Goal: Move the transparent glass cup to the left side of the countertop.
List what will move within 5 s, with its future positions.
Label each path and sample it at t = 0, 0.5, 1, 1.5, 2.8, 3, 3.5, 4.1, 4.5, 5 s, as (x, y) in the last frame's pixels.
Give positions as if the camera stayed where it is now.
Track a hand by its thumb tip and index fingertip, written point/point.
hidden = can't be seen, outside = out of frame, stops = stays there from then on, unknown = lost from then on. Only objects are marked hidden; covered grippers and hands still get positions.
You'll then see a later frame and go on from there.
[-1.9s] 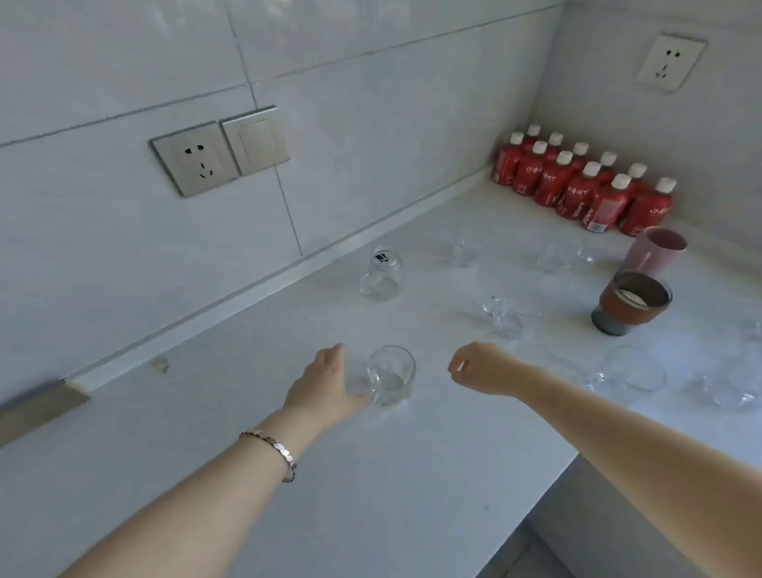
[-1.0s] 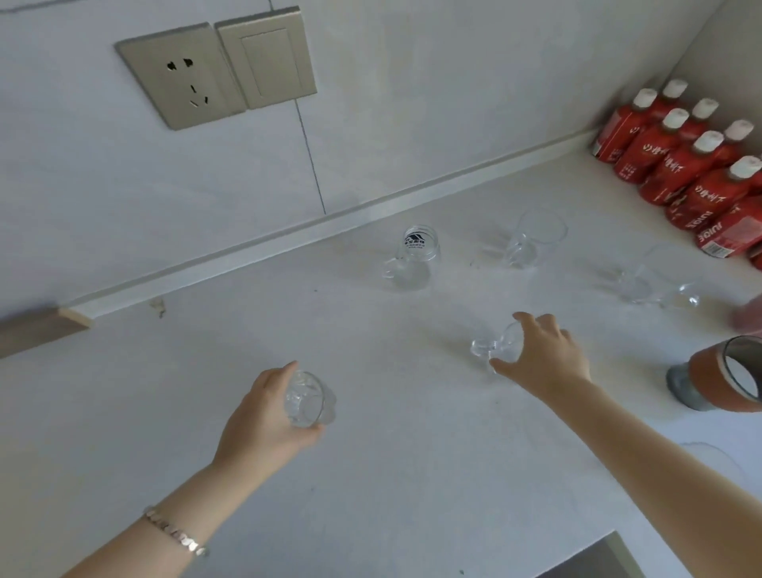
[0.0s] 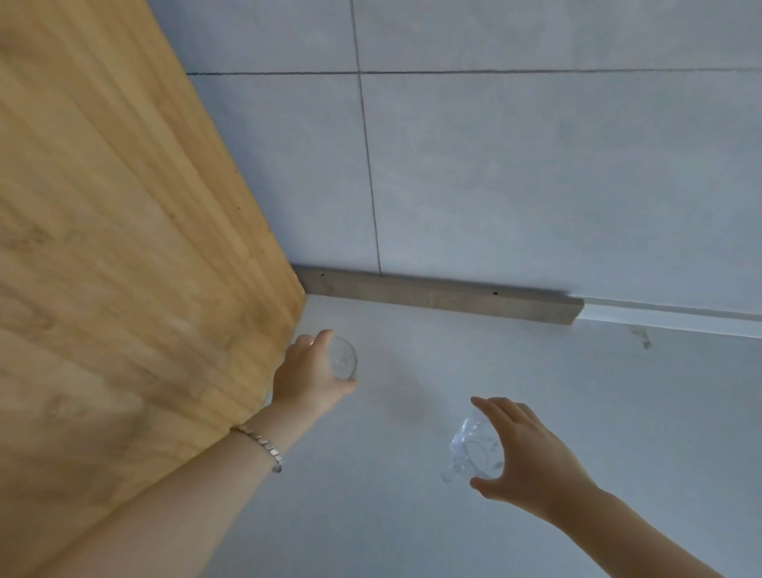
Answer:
clear glass mug: (341, 359) (327, 299) (324, 301) (315, 303) stops
clear glass mug: (476, 449) (379, 333) (358, 308) stops
left hand: (356, 380)/(332, 334) (337, 308)/(319, 279) (340, 308)/(316, 271) (418, 357)/(411, 363) outside outside outside outside outside outside
right hand: (462, 471)/(465, 386) (381, 352)/(368, 302) (355, 328)/(372, 275) (510, 423)/(506, 401) outside outside outside outside outside outside

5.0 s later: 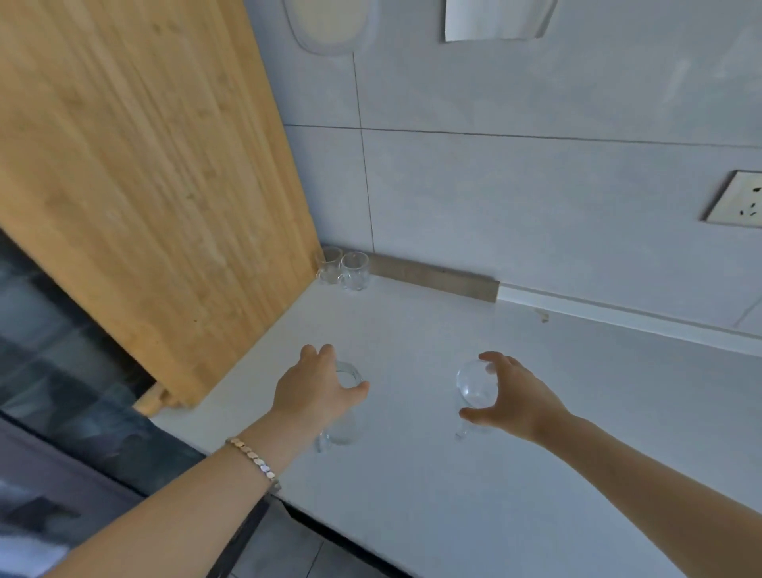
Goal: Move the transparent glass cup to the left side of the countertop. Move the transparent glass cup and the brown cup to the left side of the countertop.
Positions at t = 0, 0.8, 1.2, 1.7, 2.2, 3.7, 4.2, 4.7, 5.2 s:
glass jar mug: (343, 402) (378, 281) (388, 274) (384, 271) (380, 260) hidden hidden hidden (382, 272)
clear glass mug: (477, 387) (426, 318) (419, 315) (412, 283) stops
clear glass mug: hidden hidden hidden hidden hidden outside outside outside (555, 491)
left hand: (368, 380)/(332, 366) (389, 266)/(377, 260) (400, 257)/(387, 252) (388, 266)/(392, 249) (379, 287)/(386, 268) outside outside outside (624, 554)/(558, 464)
right hand: (457, 413)/(476, 353) (405, 317)/(428, 285) (398, 311)/(424, 286) (396, 285)/(417, 262) (414, 312)/(428, 311) unknown

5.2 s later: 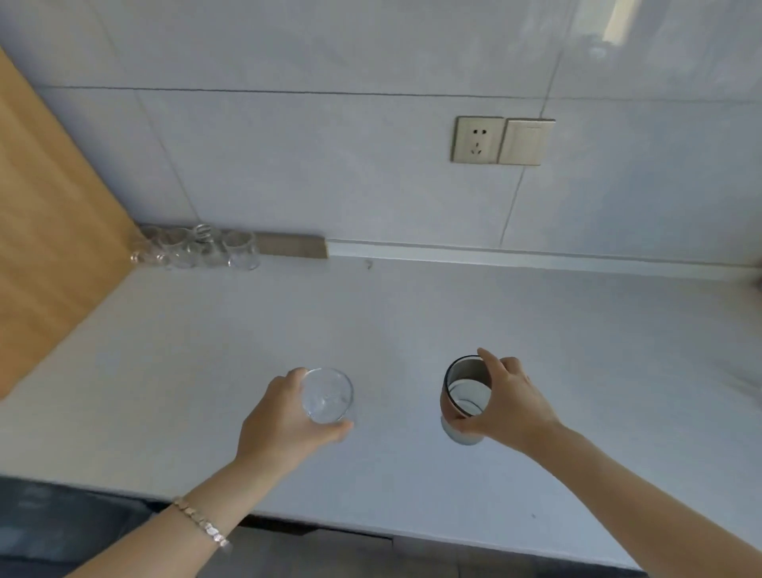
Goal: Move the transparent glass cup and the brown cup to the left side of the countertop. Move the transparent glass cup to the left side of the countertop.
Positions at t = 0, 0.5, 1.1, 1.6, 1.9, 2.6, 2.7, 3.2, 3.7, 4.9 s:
clear glass mug: (326, 396) (171, 357) (154, 308) (137, 296) (135, 276) (136, 279) (134, 273) hidden hidden hidden
brown-sleeved cup: (467, 398) (300, 343) (276, 253) stops
left hand: (352, 421)/(316, 371) (169, 360)/(142, 325) (161, 294)/(138, 277) (133, 290)/(121, 276) (131, 275)/(116, 265) (118, 276)/(123, 272) (127, 274)/(125, 261) (377, 391)/(366, 393) outside/(725, 564) outside
right hand: (443, 409)/(477, 345) (271, 355)/(306, 304) (253, 255)/(282, 230) (246, 279)/(265, 275) (219, 296)/(232, 295) (230, 318)/(244, 318) (241, 324)/(254, 324) (447, 469)/(459, 459) outside outside

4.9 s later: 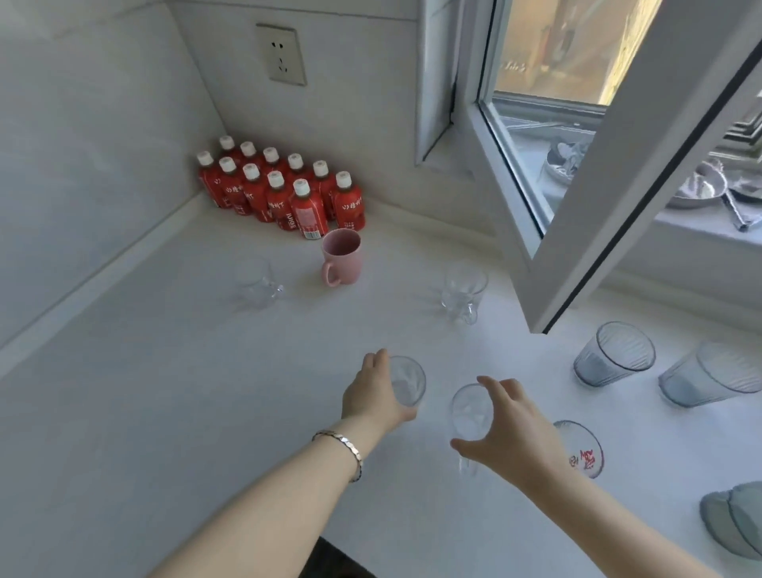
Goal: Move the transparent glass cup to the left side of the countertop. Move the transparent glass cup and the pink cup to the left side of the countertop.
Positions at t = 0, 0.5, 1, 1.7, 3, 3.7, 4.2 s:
clear glass mug: (405, 381) (173, 559) hidden hidden outside hidden hidden
clear glass mug: (472, 415) (288, 484) outside hidden outside outside outside
left hand: (418, 405)/(387, 354) (205, 577)/(128, 543) unknown
right hand: (448, 436)/(474, 368) (268, 536)/(257, 434) outside unknown

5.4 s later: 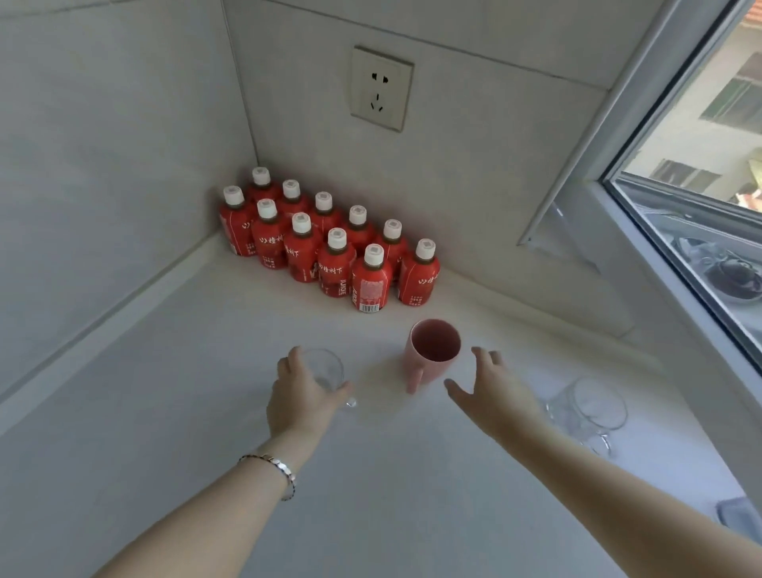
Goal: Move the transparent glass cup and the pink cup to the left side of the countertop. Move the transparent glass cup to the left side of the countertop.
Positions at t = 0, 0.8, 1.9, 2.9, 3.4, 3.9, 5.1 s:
clear glass mug: (323, 373) (267, 576) hidden hidden hidden hidden hidden
pink mug: (431, 352) (436, 489) hidden hidden hidden hidden hidden
left hand: (350, 388)/(302, 351) outside/(251, 531) unknown
right hand: (446, 375)/(473, 341) (433, 547)/(420, 421) unknown

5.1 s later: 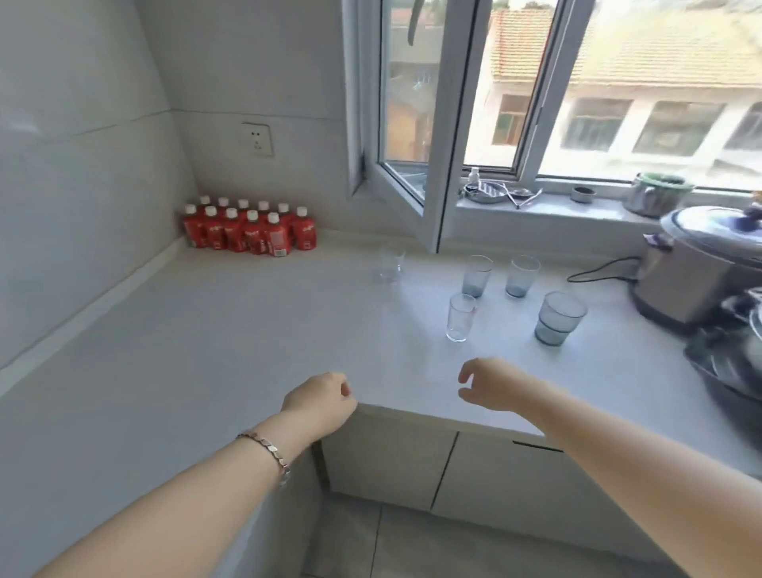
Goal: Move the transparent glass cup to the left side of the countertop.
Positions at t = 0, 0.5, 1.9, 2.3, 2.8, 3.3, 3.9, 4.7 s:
clear glass with red print: (461, 317) (461, 317) (413, 372) outside hidden hidden hidden hidden
gray tinted glass tumbler: (558, 318) (558, 318) (463, 335) (291, 548) outside hidden hidden hidden
left hand: (349, 394)/(349, 395) (455, 313)/(446, 304) (442, 359)/(399, 341) outside unknown
right hand: (459, 389)/(459, 379) (540, 335)/(544, 335) (467, 350)/(439, 304) outside/(230, 519) outside unknown

